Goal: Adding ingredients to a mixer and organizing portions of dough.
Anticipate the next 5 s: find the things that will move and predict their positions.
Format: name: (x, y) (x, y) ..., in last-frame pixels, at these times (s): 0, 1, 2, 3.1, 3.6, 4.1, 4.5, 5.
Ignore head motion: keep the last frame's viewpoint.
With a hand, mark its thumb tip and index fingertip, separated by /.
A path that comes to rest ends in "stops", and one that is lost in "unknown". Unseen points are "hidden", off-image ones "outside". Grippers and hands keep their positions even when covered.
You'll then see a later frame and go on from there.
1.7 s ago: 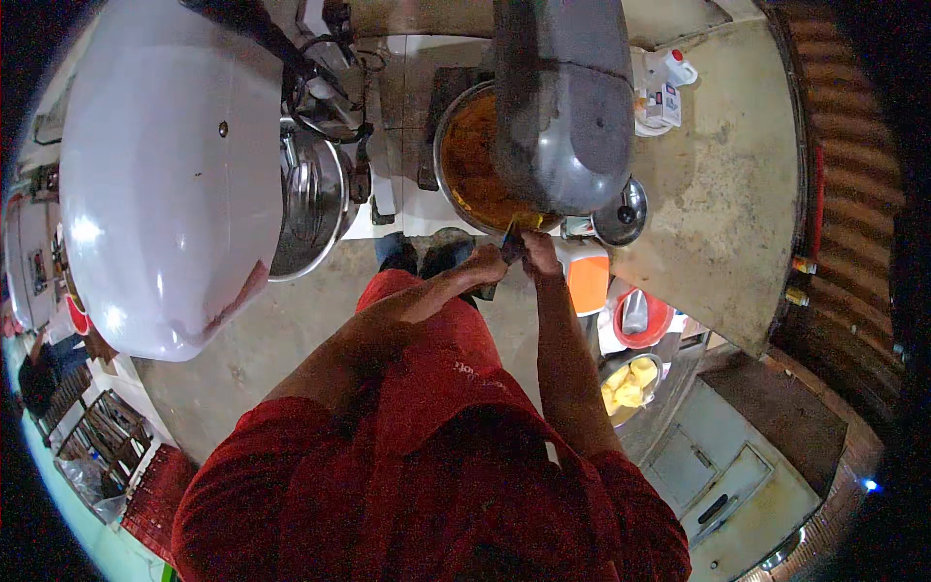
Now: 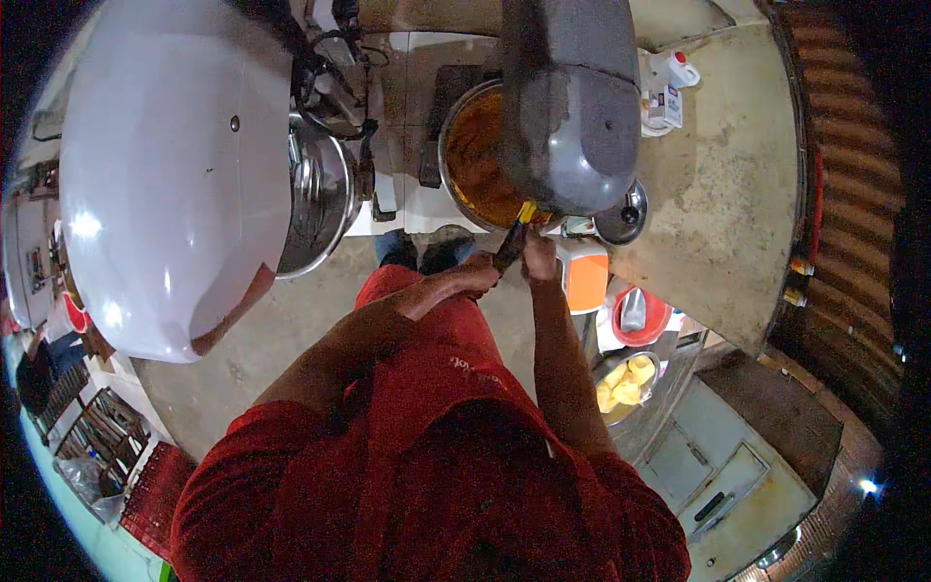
right hand: (537, 231)/(526, 230) (517, 238)/(508, 239) (501, 234)/(496, 231) (530, 260)/(520, 235) (488, 274)/(482, 259) (533, 236)/(529, 233) (525, 222)/(522, 216) (524, 219)/(520, 217)

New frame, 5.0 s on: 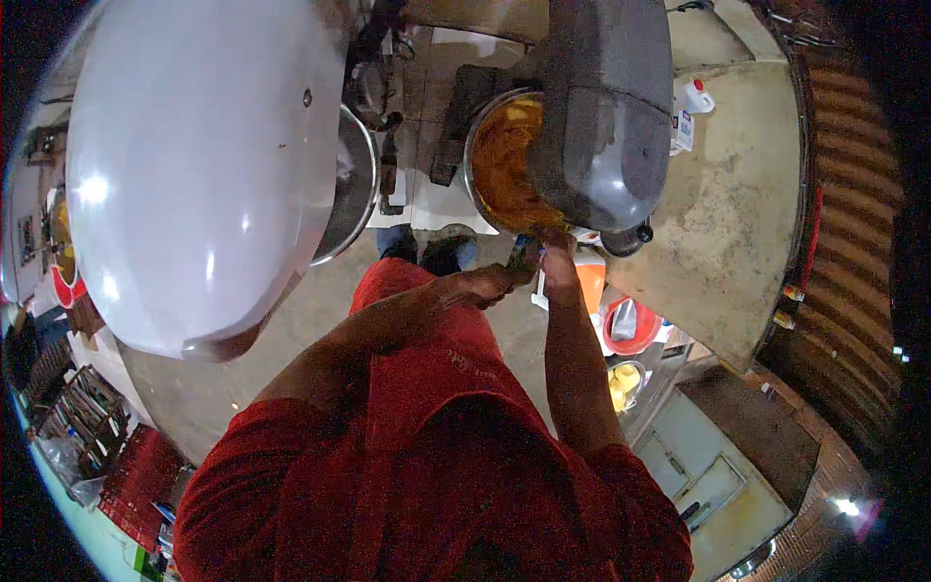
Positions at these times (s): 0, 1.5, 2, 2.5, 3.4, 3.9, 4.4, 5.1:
yellow and blue ingredient pouch: (528, 250) (439, 254) (394, 282) (388, 279) (387, 272) (400, 269) (414, 277) (269, 431)
mixer lever with black ball knob: hidden hidden hidden (669, 173) (677, 206) (677, 206) (677, 206) hidden
left hand: (523, 281)/(512, 293) (453, 308)/(442, 304) (429, 331)/(425, 333) (429, 333)/(427, 333) (425, 323)/(422, 319) (433, 322)/(424, 320) (448, 330)/(443, 325) (277, 460)/(283, 442)
right hand: (544, 225)/(539, 222) (652, 120)/(629, 115) (634, 205)/(639, 192) (648, 145)/(654, 145) (656, 105)/(635, 111) (658, 112)/(638, 105) (602, 255)/(611, 232) (312, 444)/(311, 438)

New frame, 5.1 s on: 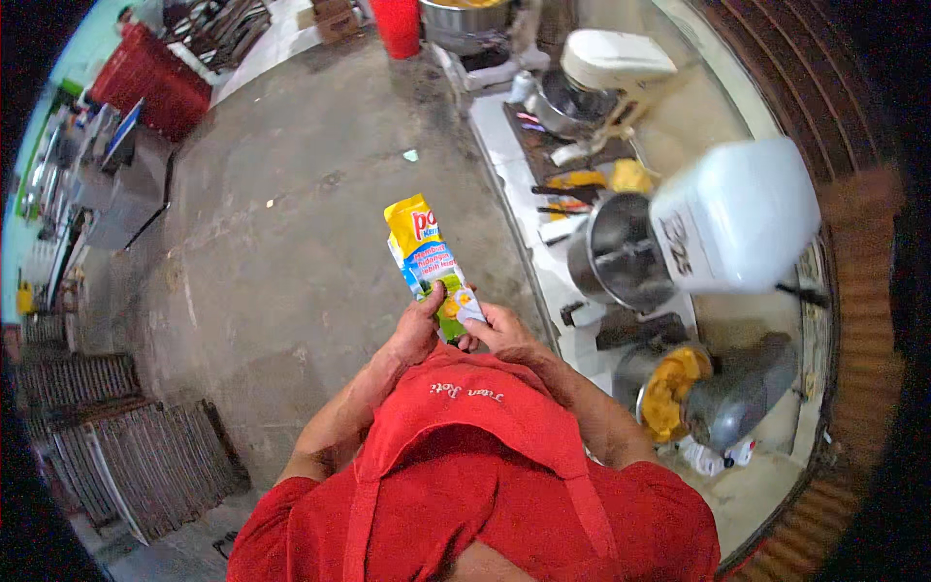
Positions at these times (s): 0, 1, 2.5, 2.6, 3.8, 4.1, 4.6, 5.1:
yellow and blue ingredient pouch: (429, 265) (335, 104) (395, 2) stops
left hand: (441, 283)/(467, 288) (341, 88)/(341, 90) (340, 67)/(341, 72) (344, 60)/(344, 65) (345, 43)/(346, 49) (354, 32)/(355, 37) (347, 50)/(347, 56) (354, 44)/(355, 50)
right hand: (468, 323)/(460, 319) outside outside outside outside outside outside outside

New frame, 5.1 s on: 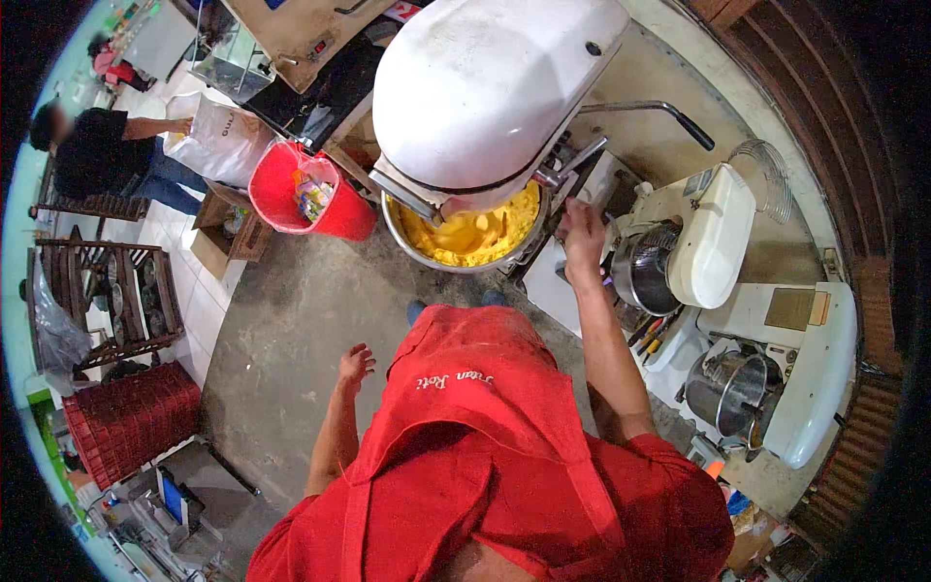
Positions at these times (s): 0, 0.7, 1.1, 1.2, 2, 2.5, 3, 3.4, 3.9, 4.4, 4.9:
left hand: (366, 351)/(366, 345) (338, 318)/(341, 314) (332, 313)/(335, 312) (352, 314)/(354, 313) (370, 392)/(371, 391) (380, 395)/(383, 388) (357, 383)/(357, 380) (347, 392)/(346, 387) (365, 386)/(366, 379) (365, 383)/(363, 385) (357, 384)/(358, 383)
right hand: (574, 207)/(571, 205) (528, 371)/(530, 383) (355, 421)/(354, 393) (302, 431)/(305, 405) (477, 469)/(487, 469) (477, 501)/(480, 502) (509, 459)/(510, 460) (486, 467)/(489, 470) (488, 474)/(487, 481) (480, 478)/(480, 482) (481, 466)/(480, 469)

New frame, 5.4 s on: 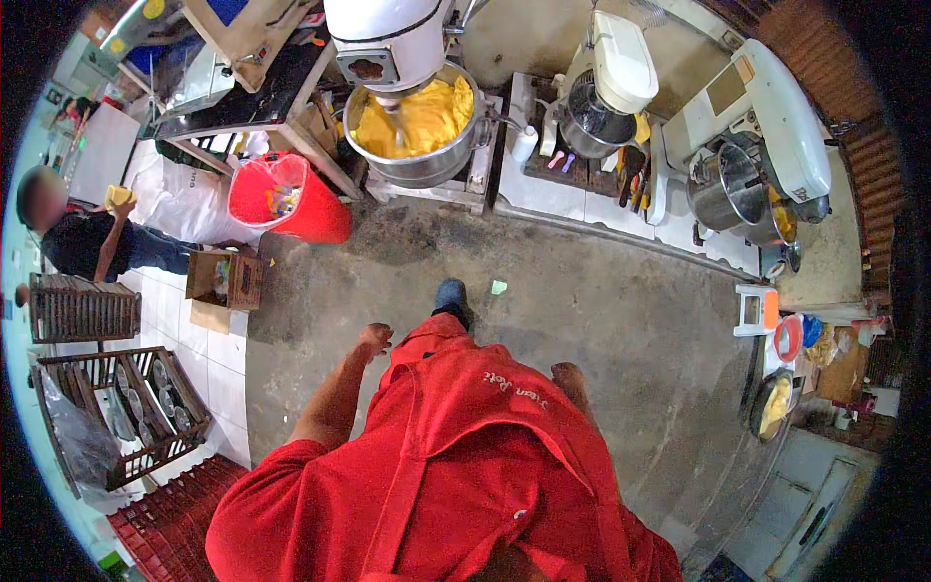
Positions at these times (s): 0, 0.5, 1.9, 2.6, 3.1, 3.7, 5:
left hand: (391, 331)/(391, 331) (394, 327)/(394, 329) (500, 314)/(496, 317) (681, 277)/(678, 279) (719, 319)/(715, 323) (769, 334)/(766, 334) (790, 402)/(786, 401)
right hand: (552, 368)/(553, 376) (551, 370)/(556, 380) (575, 421)/(572, 426) (641, 439)/(635, 442) (675, 448)/(672, 450) (759, 428)/(753, 430) (779, 419)/(775, 422)

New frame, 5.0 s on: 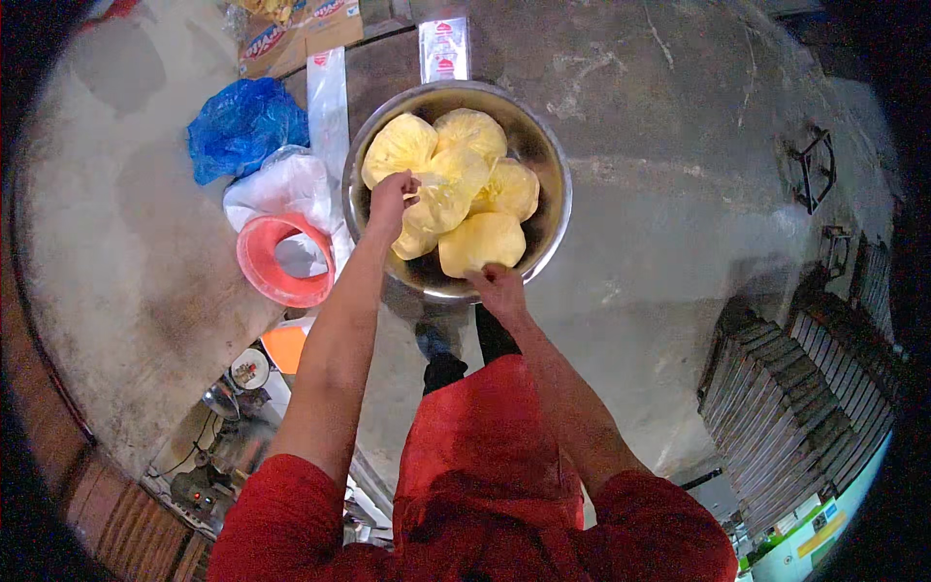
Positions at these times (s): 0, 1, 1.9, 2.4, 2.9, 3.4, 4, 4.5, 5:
tied bag of yellow dough: (449, 182) (450, 117) (451, 128) stops
tied bag of yellow dough: (416, 233) (416, 233) (422, 217) (416, 212) (416, 221) stops
tied bag of yellow dough: (509, 191) (509, 191) (513, 189) (495, 192) (507, 188) (485, 209) (472, 249) stops
tied bag of yellow dough: (471, 132) (471, 132) (471, 132) (471, 132) (471, 132) (471, 132) (471, 132) (460, 171) (466, 173)
left hand: (412, 175)/(418, 181) (491, 321)/(479, 314) (461, 210)/(457, 207) (405, 222)/(413, 230) (385, 247)/(392, 266) (399, 262)/(403, 272) (412, 264)/(411, 267) (427, 331)/(406, 315) (429, 408)/(425, 401)
right hand: (474, 275)/(484, 280) (473, 91)/(482, 86) (493, 182)/(506, 190) (507, 208)/(514, 218) (517, 219)/(532, 232) (486, 247)/(503, 252) (487, 308)/(501, 301) (469, 176)/(479, 165) (487, 186)/(509, 196)

